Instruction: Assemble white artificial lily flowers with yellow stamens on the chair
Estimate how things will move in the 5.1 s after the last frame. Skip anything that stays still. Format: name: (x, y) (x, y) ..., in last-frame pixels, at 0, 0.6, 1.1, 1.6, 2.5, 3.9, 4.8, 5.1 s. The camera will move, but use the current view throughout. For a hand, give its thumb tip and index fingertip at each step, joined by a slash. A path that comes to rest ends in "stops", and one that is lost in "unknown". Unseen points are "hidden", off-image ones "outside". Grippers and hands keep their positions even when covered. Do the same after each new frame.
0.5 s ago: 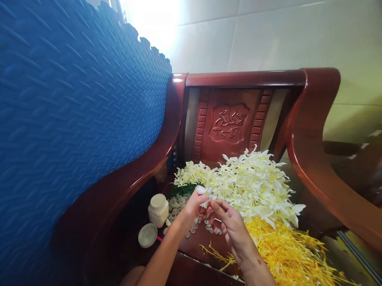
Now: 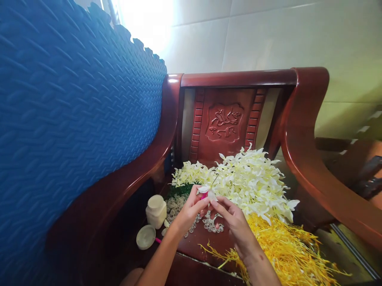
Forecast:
white artificial lily on wire stem: (207, 192) (206, 197) (209, 205) (209, 207) (205, 191) (201, 204) (206, 206) (208, 210)
left hand: (209, 199)/(207, 196) (213, 206)/(205, 197) (212, 215)/(207, 202) (210, 218)/(207, 204) (201, 193)/(204, 192) (190, 184)/(204, 196) (205, 195)/(206, 205) (210, 201)/(204, 213)
right hand: (213, 201)/(209, 203) (216, 201)/(215, 207) (223, 202)/(222, 215) (223, 202)/(222, 213) (213, 201)/(213, 213) (212, 202)/(208, 201) (214, 201)/(215, 202) (213, 202)/(213, 205)

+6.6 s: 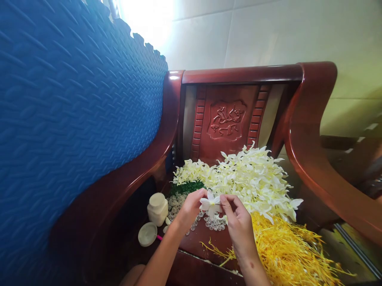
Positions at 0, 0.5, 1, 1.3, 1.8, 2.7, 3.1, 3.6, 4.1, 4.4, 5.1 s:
white artificial lily on wire stem: (211, 204) (212, 200) (210, 204) (205, 202) (211, 202) (205, 189) (203, 189) (215, 193) (214, 191) (215, 192) (212, 189)
small pink tool: hidden hidden hidden hidden (205, 207) (204, 194) (202, 194) (212, 198) (210, 196) (212, 198) (210, 194)
white fabric petal layer: hidden hidden hidden hidden hidden hidden hidden (225, 182) (217, 182) stops
left hand: (204, 190)/(211, 203) (208, 193)/(209, 202) (205, 190)/(211, 197) (203, 191)/(207, 196) (208, 192)/(213, 200) (207, 197)/(202, 197) (205, 197)/(203, 199) (214, 199)/(215, 205) (213, 198)/(214, 204) (214, 198)/(214, 203) (215, 194)/(215, 195)
right hand: (222, 197)/(220, 202) (221, 197)/(217, 200) (219, 198)/(217, 200) (232, 196)/(228, 193) (219, 199)/(216, 202) (222, 188)/(218, 181) (230, 189)/(225, 184) (229, 184)/(229, 174) (224, 186)/(218, 174) (225, 184)/(218, 173) (233, 186)/(233, 178)

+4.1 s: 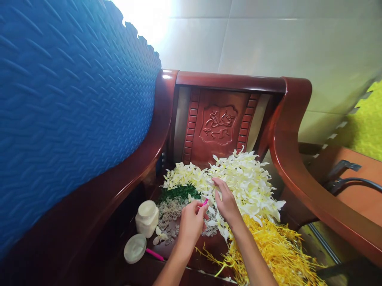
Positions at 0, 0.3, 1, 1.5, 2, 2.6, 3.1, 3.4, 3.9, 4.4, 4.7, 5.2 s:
white artificial lily on wire stem: (208, 197) (209, 198) (208, 196) (212, 206) (212, 206) (213, 212) (212, 207) (211, 209) (212, 211) (211, 210) (211, 211) (213, 209)
white fabric petal layer: (211, 188) (212, 188) (212, 192) (213, 205) (213, 206) (214, 213) (213, 207) (212, 209) (213, 211) (212, 210) (211, 211) (214, 209)
left hand: (207, 204)/(208, 210) (209, 204)/(209, 209) (212, 201)/(211, 201) (205, 199)/(212, 201) (202, 199)/(210, 203) (211, 210)/(215, 214) (207, 204)/(212, 214) (202, 199)/(208, 208) (206, 203)/(205, 213) (208, 202)/(203, 212) (207, 202)/(203, 212) (203, 200)/(205, 203)
right hand: (218, 191)/(212, 179) (219, 190)/(212, 179) (230, 193)/(230, 185) (220, 203)/(218, 199) (238, 209)/(227, 205) (223, 214)/(219, 207) (224, 211)/(220, 207) (223, 212)/(218, 208) (225, 211)/(219, 207) (223, 211)/(220, 205) (221, 211)/(217, 207) (222, 208)/(218, 201)

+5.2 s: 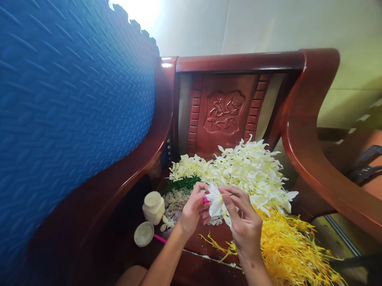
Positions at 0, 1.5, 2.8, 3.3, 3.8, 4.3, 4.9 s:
white artificial lily on wire stem: (215, 200) (209, 208) (210, 204) (210, 196) (215, 197) (189, 179) (192, 183)
small pink tool: (206, 200) hidden hidden hidden hidden (188, 184) (193, 187)
left hand: (205, 191)/(207, 194) (211, 198)/(209, 197) (205, 196)/(207, 196) (211, 197)/(204, 192) (216, 201)/(217, 211) (194, 186)/(191, 186) (198, 192)/(196, 193)
right hand: (224, 199)/(220, 192) (221, 198)/(216, 190) (225, 204)/(219, 200) (220, 197)/(219, 199) (222, 191)/(221, 191) (198, 221)/(191, 214) (203, 204)/(197, 202)

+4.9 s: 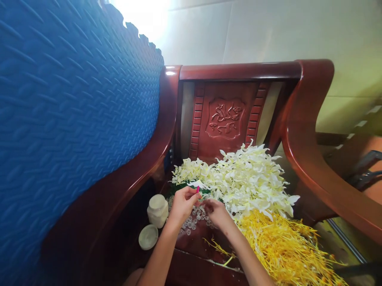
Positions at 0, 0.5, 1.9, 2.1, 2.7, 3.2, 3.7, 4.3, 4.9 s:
white artificial lily on wire stem: (196, 186) (212, 199) (211, 198) (210, 198) (213, 195) (221, 199) (215, 201) (211, 202) (220, 201)
small pink tool: (198, 190) (209, 207) (208, 204) (207, 203) (211, 201) (212, 203) (213, 205) hidden hidden
small clear plastic flower spacer: (204, 204) (218, 191) (216, 192) (216, 192) (218, 189) hidden hidden hidden hidden
left hand: (203, 195)/(200, 196) (206, 213)/(208, 215) (206, 209)/(206, 212) (206, 208)/(206, 212) (213, 201)/(212, 204) (221, 205)/(219, 212) (212, 207)/(215, 216) (207, 209)/(214, 214) (214, 206)/(217, 214)
right hand: (206, 208)/(201, 206) (218, 192)/(217, 190) (217, 193)/(215, 190) (217, 194)/(214, 191) (226, 196)/(218, 185) (228, 188)/(219, 188) (219, 190)/(212, 189) (214, 192)/(206, 191) (226, 192)/(220, 186)

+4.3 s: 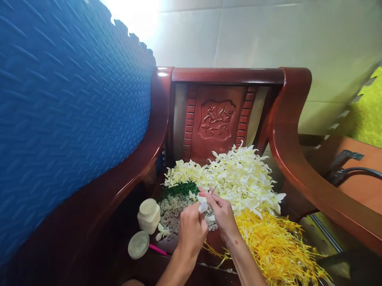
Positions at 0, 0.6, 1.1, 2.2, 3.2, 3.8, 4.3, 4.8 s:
white artificial lily on wire stem: (203, 203) (212, 202) (205, 201) (201, 201) (198, 197) (200, 199) (201, 198) (207, 199)
left hand: (199, 211)/(207, 215) (206, 207)/(209, 215) (202, 207)/(207, 214) (201, 207)/(205, 217) (198, 205)/(198, 214) (202, 207)/(203, 214) (203, 204)/(204, 211) (210, 205)/(210, 211)
right hand: (206, 193)/(198, 193) (218, 193)/(212, 187) (212, 194)/(204, 191) (216, 206)/(211, 204) (216, 195)/(214, 192) (214, 189)/(216, 188) (215, 191)/(217, 188) (221, 194)/(216, 192)

